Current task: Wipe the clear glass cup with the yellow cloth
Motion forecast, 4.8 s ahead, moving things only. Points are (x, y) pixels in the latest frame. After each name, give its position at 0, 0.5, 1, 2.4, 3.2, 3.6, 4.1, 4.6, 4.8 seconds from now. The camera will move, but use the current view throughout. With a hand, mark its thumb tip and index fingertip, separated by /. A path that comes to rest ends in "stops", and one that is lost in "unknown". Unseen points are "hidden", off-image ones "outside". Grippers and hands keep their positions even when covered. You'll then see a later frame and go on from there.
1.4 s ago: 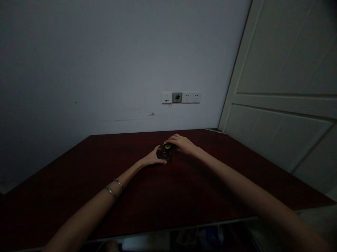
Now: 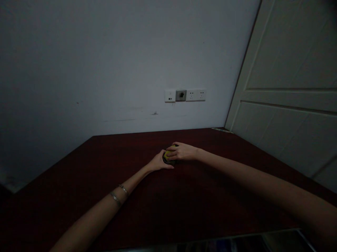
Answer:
yellow cloth with black edge: (170, 153) (170, 148) (168, 152) (180, 152) (169, 147) (166, 157) (169, 158) (169, 152) (167, 152)
clear glass cup: (170, 157) (167, 152) (167, 152) (166, 151) (162, 152) (166, 159) (169, 161) (166, 154) (163, 153)
left hand: (173, 168)/(170, 153) (172, 160)/(166, 146) (172, 158)/(166, 145) (170, 154)/(166, 143) (154, 143)/(166, 147) (161, 145)/(171, 153) (169, 148)/(178, 158) (162, 143)/(172, 149) (159, 142)/(168, 145)
right hand: (174, 160)/(169, 161) (174, 153)/(166, 152) (170, 156)/(170, 155) (179, 153)/(180, 148) (177, 154)/(170, 145) (173, 162)/(164, 162) (176, 164)/(169, 168) (175, 157)/(166, 156) (174, 161)/(164, 152)

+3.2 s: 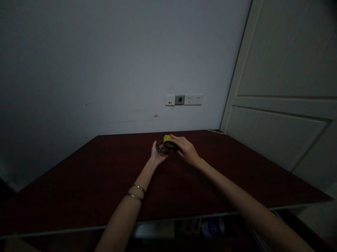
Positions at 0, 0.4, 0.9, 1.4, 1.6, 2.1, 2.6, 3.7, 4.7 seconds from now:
yellow cloth with black edge: (170, 142) (167, 150) (170, 151) (169, 146) (168, 147) (167, 152) (178, 140) (173, 150) (174, 147)
clear glass cup: (163, 148) (166, 153) (169, 155) (166, 149) (164, 147) (165, 148) (163, 148) hidden (164, 151)
left hand: (156, 141)/(167, 144) (162, 141)/(171, 149) (169, 144)/(177, 153) (164, 140)/(172, 145) (161, 138)/(169, 141) stops
right hand: (176, 148)/(171, 140) (173, 154)/(165, 154) (176, 156)/(170, 160) (174, 151)/(167, 150) (173, 154)/(165, 147) (167, 155)/(166, 156) (180, 142)/(174, 136) (177, 156)/(168, 154) (177, 145)/(173, 146)

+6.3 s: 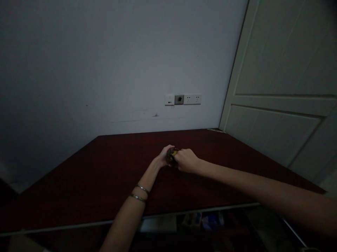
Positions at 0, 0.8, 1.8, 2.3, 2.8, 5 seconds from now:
yellow cloth with black edge: (175, 156) (182, 143) (169, 143) (170, 146) (165, 151) (163, 154)
clear glass cup: (172, 157) (167, 152) (164, 148) (163, 148) (160, 148) (165, 148)
left hand: (174, 146)/(175, 154) (167, 143)/(175, 150) (161, 139)/(168, 145) (158, 142)/(164, 143) (155, 143)/(161, 143) (161, 141)/(165, 143)
right hand: (177, 163)/(176, 160) (183, 145)/(179, 137) (175, 151)/(167, 142) (171, 153)/(166, 144) (165, 158)/(161, 148) (169, 163)/(161, 157)

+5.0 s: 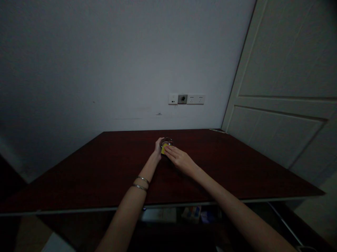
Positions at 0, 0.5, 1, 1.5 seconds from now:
yellow cloth with black edge: (165, 149) (171, 150) (170, 140) (168, 140)
left hand: (163, 138)/(167, 140) (166, 139)/(171, 144) (168, 140)/(175, 148) (163, 135)/(172, 142)
right hand: (171, 158)/(163, 152) (178, 158)/(170, 154) (176, 149)/(168, 143) (174, 146)/(166, 142)

